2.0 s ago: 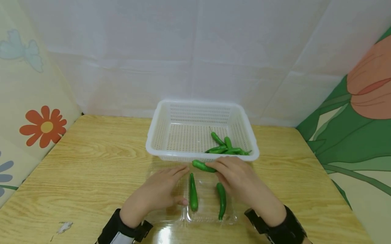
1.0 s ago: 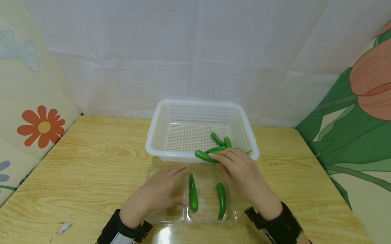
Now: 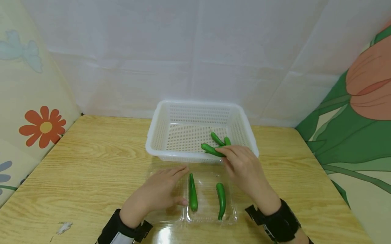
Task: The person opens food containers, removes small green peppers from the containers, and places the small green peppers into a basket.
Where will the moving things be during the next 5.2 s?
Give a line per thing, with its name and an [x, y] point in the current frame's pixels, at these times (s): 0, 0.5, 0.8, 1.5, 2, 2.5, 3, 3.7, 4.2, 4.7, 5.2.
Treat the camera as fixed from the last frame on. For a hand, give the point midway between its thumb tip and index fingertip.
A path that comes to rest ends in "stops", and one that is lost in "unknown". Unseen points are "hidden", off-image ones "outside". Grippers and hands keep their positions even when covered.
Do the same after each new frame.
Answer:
right hand: [228, 155] [231, 153] [232, 153] [233, 152] [233, 153] [232, 154] [225, 163] [219, 182] [220, 193] [222, 206] [224, 209]

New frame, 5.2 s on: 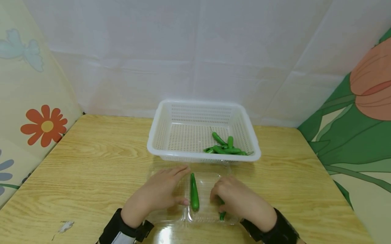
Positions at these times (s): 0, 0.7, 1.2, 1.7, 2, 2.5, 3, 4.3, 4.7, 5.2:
small green pepper: [222, 201] [222, 204] [222, 204] [218, 203] [216, 202] [212, 196] [209, 193] [213, 165] [219, 160] [225, 156]
right hand: [226, 209] [229, 208] [228, 207] [226, 207] [224, 204] [220, 198] [214, 195] [218, 165] [225, 160] [231, 156]

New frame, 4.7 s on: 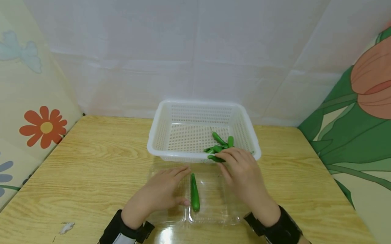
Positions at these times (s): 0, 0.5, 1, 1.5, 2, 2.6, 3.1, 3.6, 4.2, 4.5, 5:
small green pepper: [220, 160] [226, 156] [229, 152] [230, 151] [215, 143] [206, 145] stops
right hand: [226, 160] [231, 156] [235, 153] [236, 152] [235, 152] [230, 155] [221, 163] [214, 175] [209, 193] [207, 199] [206, 204]

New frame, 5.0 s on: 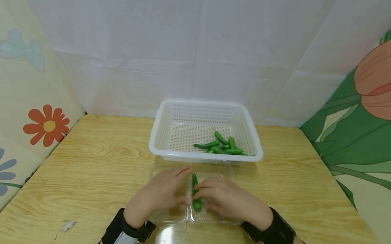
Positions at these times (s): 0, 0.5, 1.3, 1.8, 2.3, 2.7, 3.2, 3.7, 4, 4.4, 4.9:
small green pepper: [196, 193] [196, 193] [202, 196] [206, 198] [207, 199] [207, 196] [209, 187] [210, 172] [211, 166] [216, 159] [220, 154]
right hand: [208, 204] [208, 203] [211, 200] [212, 200] [212, 200] [214, 197] [217, 188] [218, 173] [222, 166] [227, 161] [232, 157]

